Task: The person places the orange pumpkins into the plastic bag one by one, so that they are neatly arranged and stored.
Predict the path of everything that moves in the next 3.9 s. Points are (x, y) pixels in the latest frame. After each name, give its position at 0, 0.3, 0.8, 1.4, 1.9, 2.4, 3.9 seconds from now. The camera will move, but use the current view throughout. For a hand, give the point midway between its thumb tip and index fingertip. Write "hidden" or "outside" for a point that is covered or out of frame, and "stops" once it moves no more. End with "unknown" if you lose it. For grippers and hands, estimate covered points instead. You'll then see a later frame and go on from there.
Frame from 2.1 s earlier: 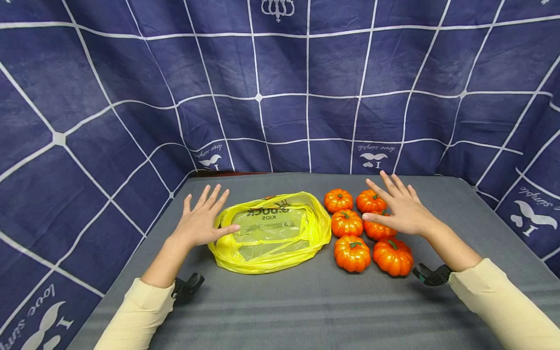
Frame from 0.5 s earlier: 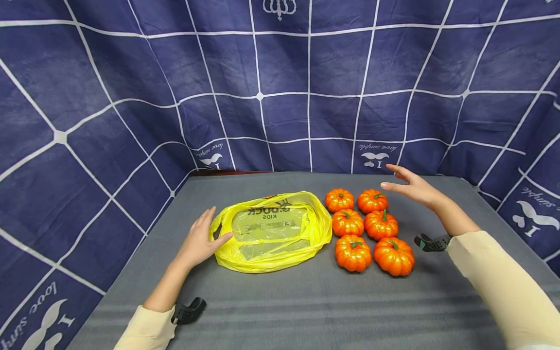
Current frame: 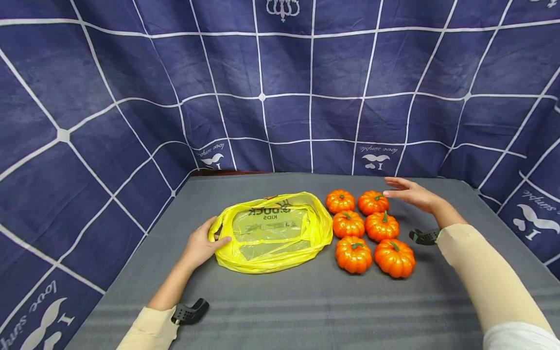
small orange pumpkin: (374, 203) (374, 203) (372, 203) (375, 199) (372, 188) (360, 180) (304, 187)
right hand: (385, 187) (382, 195) (377, 201) (380, 196) (379, 184) (367, 177) (307, 184)

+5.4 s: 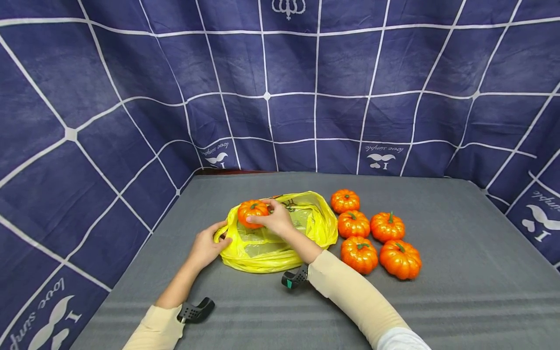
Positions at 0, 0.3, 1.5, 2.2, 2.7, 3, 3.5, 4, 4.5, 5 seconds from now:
right hand: (250, 211) (247, 213) (247, 213) (267, 198) (291, 196) (316, 199) (354, 200) (394, 202) (409, 207) (399, 220)

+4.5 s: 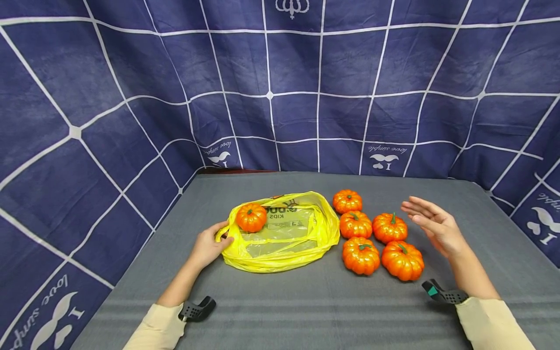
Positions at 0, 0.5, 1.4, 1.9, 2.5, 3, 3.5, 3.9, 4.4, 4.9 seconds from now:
orange pumpkin with long stem: (390, 228) (390, 228) (390, 229) (393, 225) (391, 213) (364, 205) (335, 201) (318, 201) (297, 203) (286, 207)
right hand: (413, 208) (402, 221) (395, 226) (398, 221) (399, 209) (372, 199) (342, 197) (323, 196) (300, 197) (286, 201)

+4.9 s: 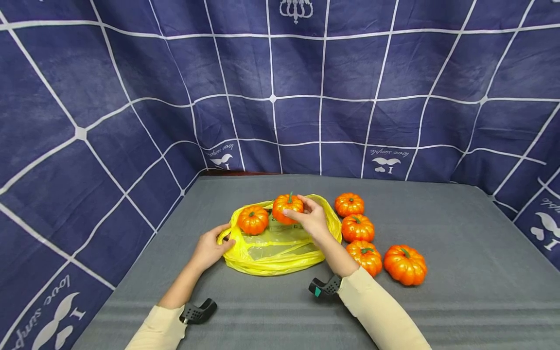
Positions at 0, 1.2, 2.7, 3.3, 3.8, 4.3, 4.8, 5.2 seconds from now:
right hand: (288, 204) (282, 210) (287, 202) (304, 198) (334, 206) (382, 221) (420, 239) (420, 252)

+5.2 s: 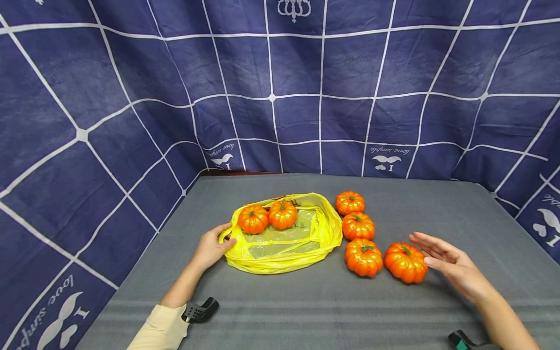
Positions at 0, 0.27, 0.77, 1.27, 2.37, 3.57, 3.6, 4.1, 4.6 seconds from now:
large orange pumpkin: (406, 262) (406, 262) (405, 262) (405, 263) (401, 234) (341, 211) (339, 211) (316, 207) (308, 207)
right hand: (420, 249) (416, 255) (411, 261) (410, 261) (406, 231) (344, 207) (342, 207) (316, 202) (307, 202)

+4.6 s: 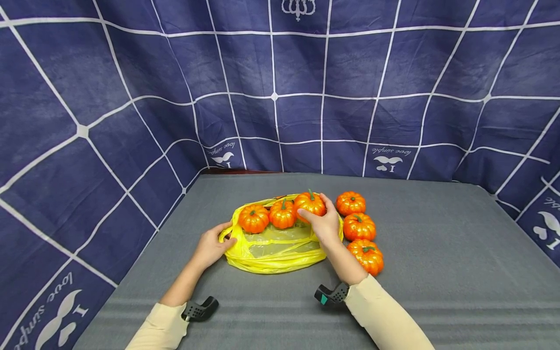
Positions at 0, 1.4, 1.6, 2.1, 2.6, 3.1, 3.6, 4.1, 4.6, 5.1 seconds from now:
right hand: (308, 202) (310, 209) (310, 209) (309, 209) (308, 198) (320, 173) (338, 153) (352, 166) (355, 191) (353, 199)

